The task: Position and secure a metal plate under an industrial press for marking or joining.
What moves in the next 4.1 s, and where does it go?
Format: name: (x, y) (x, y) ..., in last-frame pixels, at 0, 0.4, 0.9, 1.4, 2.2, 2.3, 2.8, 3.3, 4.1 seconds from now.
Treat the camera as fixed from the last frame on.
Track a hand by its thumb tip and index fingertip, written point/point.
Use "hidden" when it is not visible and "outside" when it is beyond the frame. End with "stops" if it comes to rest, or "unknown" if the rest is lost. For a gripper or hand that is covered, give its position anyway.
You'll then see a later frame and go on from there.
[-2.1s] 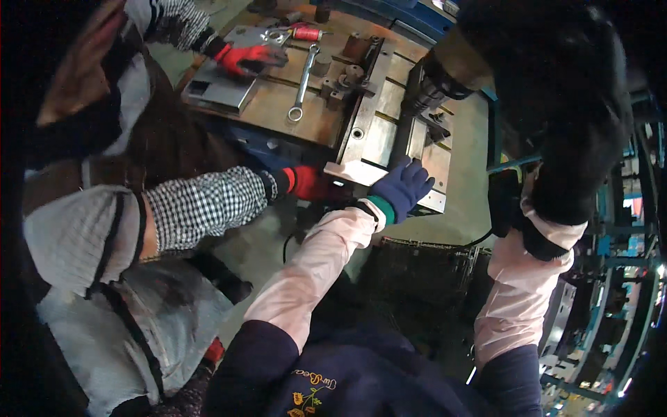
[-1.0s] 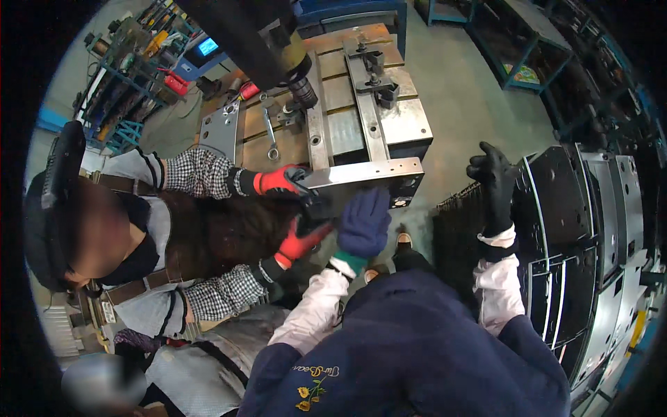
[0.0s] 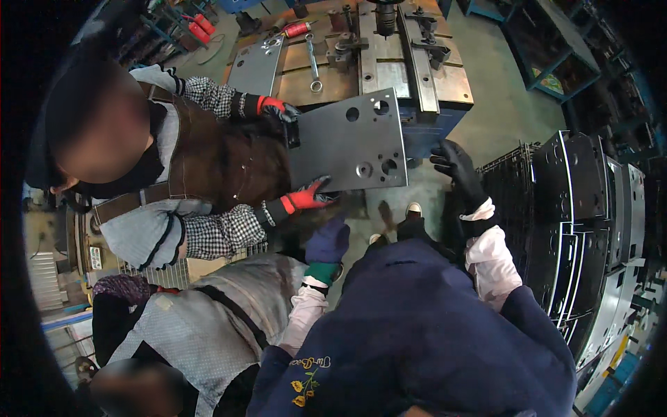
silver metal plate with holes: (347, 144) (355, 129) (368, 123) (373, 122) (375, 123) (375, 123) (369, 122) (340, 128) (341, 127)
left hand: (345, 232)/(343, 215) (349, 225)/(347, 208) (350, 230)/(348, 214) (358, 228)/(355, 216) (359, 231)/(354, 217) (359, 231)/(354, 217) (358, 226)/(354, 210) (352, 189)/(366, 176) (384, 159)/(362, 140)
right hand: (446, 146)/(436, 142) (417, 140)/(402, 139) (436, 136)/(425, 136) (443, 138)/(433, 139) (441, 141)/(433, 137) (440, 142)/(433, 137) (444, 136)/(433, 128) (428, 122)/(412, 119) (373, 86)/(363, 87)

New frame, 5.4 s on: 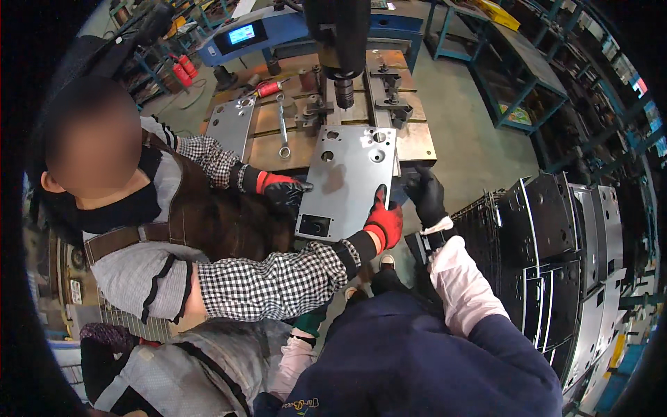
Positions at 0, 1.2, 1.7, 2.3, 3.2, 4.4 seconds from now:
silver metal plate with holes: (347, 182) (330, 189) (327, 199) (333, 197) (356, 181) (347, 178)
left hand: (387, 227)/(390, 217) (376, 222)/(374, 221) (372, 232)/(369, 233) (380, 223)/(381, 218) (353, 234)/(361, 226) (310, 238)/(305, 221)
right hand: (421, 173)/(411, 168) (382, 228)/(371, 224) (375, 239)/(365, 234) (384, 229)/(373, 226) (392, 204)/(389, 208) (390, 193)/(385, 201)

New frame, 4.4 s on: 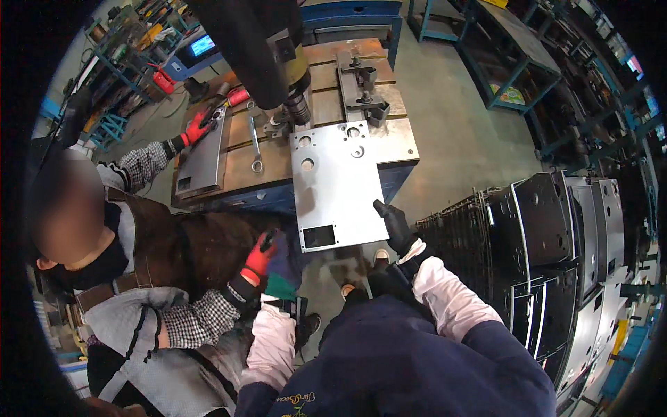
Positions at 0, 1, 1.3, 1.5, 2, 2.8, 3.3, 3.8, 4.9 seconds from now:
black tapping machine head: (258, 50) (258, 50) (258, 50) (258, 50) (258, 50) (239, 69) (234, 76) (320, 31) (338, 35)
left hand: (300, 249)/(295, 232) (299, 201)/(306, 212) (301, 192)/(305, 200) (307, 186)/(306, 194) (307, 192)/(315, 198) (310, 191)/(312, 189) (311, 196)/(314, 199) (311, 197)/(319, 197) (320, 227)/(319, 207)
right hand: (379, 203)/(374, 210) (371, 205)/(362, 214) (376, 196)/(364, 201) (381, 192)/(369, 197) (379, 196)/(369, 200) (191, 34)/(209, 8) (174, 33)/(190, 20) outside (374, 36)/(374, 24)

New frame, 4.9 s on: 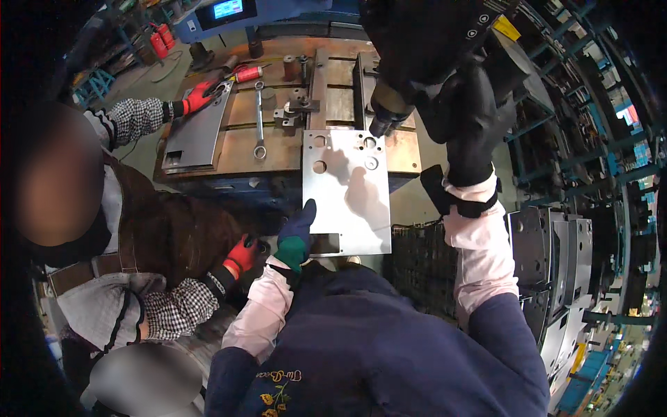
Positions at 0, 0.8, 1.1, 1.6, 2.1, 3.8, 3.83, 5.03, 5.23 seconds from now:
silver metal plate with holes: (347, 192) (349, 191) (347, 192) (347, 191) (347, 187) (336, 172) (334, 173) (337, 185) (336, 186)
black tapping machine head: (427, 50) (409, 54) (405, 54) (411, 52) (411, 42) (379, 40) (378, 38) (385, 44) (385, 46)
left hand: (311, 225)/(313, 205) (320, 236)/(310, 217) (342, 268)/(340, 253) (346, 251)/(344, 237) (354, 250)/(348, 233) (340, 232)/(339, 220) (339, 234)/(337, 221) (340, 259)/(329, 235) (347, 258)/(335, 233)
right hand: (471, 69)/(467, 56) (427, 79)/(428, 71) (428, 77)/(427, 68) (414, 64)/(418, 44) (417, 50)/(420, 29) (406, 45)/(421, 20) (404, 43)/(419, 18) (394, 72)/(410, 48) (397, 77)/(410, 56)

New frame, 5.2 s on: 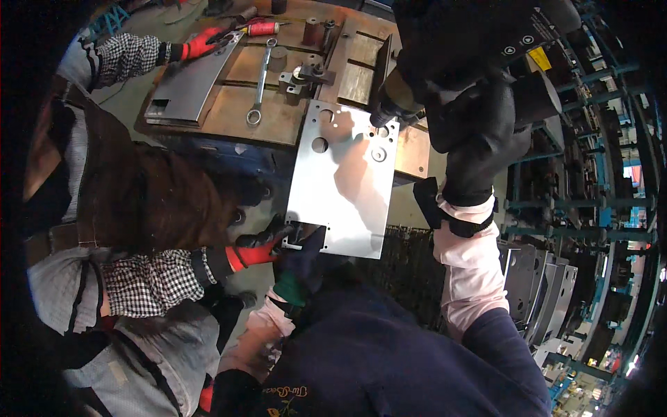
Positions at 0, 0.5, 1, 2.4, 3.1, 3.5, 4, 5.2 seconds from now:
black tapping machine head: (464, 50) (452, 61) (442, 78) (436, 80) (450, 69) (454, 68) (454, 66) (464, 63)
left hand: (340, 258)/(333, 228) (328, 254)/(325, 243) (325, 268)/(329, 239) (333, 256)/(333, 241) (329, 262)/(336, 240) (332, 255)/(334, 237) (328, 256)/(336, 239) (338, 262)/(337, 242)
right hand: (470, 90)/(489, 73) (472, 96)/(480, 79) (451, 110)/(467, 94) (495, 114)/(498, 92) (509, 117)/(514, 91) (500, 120)/(519, 97) (512, 135)/(517, 103) (523, 144)/(536, 118)

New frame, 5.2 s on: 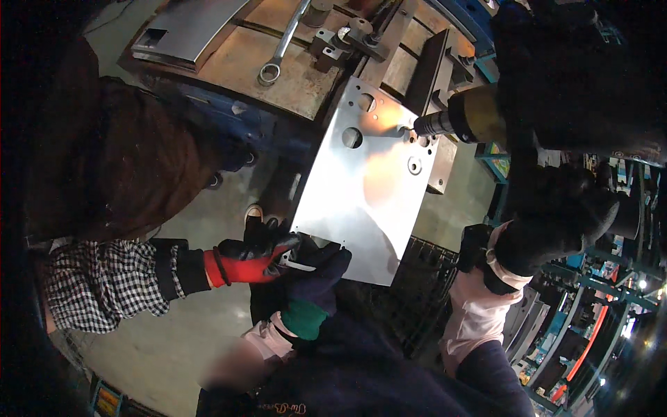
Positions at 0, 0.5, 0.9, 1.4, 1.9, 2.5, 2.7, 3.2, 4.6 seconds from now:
black tapping machine head: (558, 104) (561, 102) (558, 99) (560, 101) (556, 99) (554, 98) (554, 96) (555, 96) (571, 113)
right hand: (590, 215)/(601, 189) (590, 210)/(605, 193) (592, 205)/(608, 191) (587, 212)/(604, 187) (594, 211)/(609, 192) (594, 204)/(609, 194) (593, 207)/(609, 193) (596, 213)/(606, 186) (595, 205)/(581, 167)

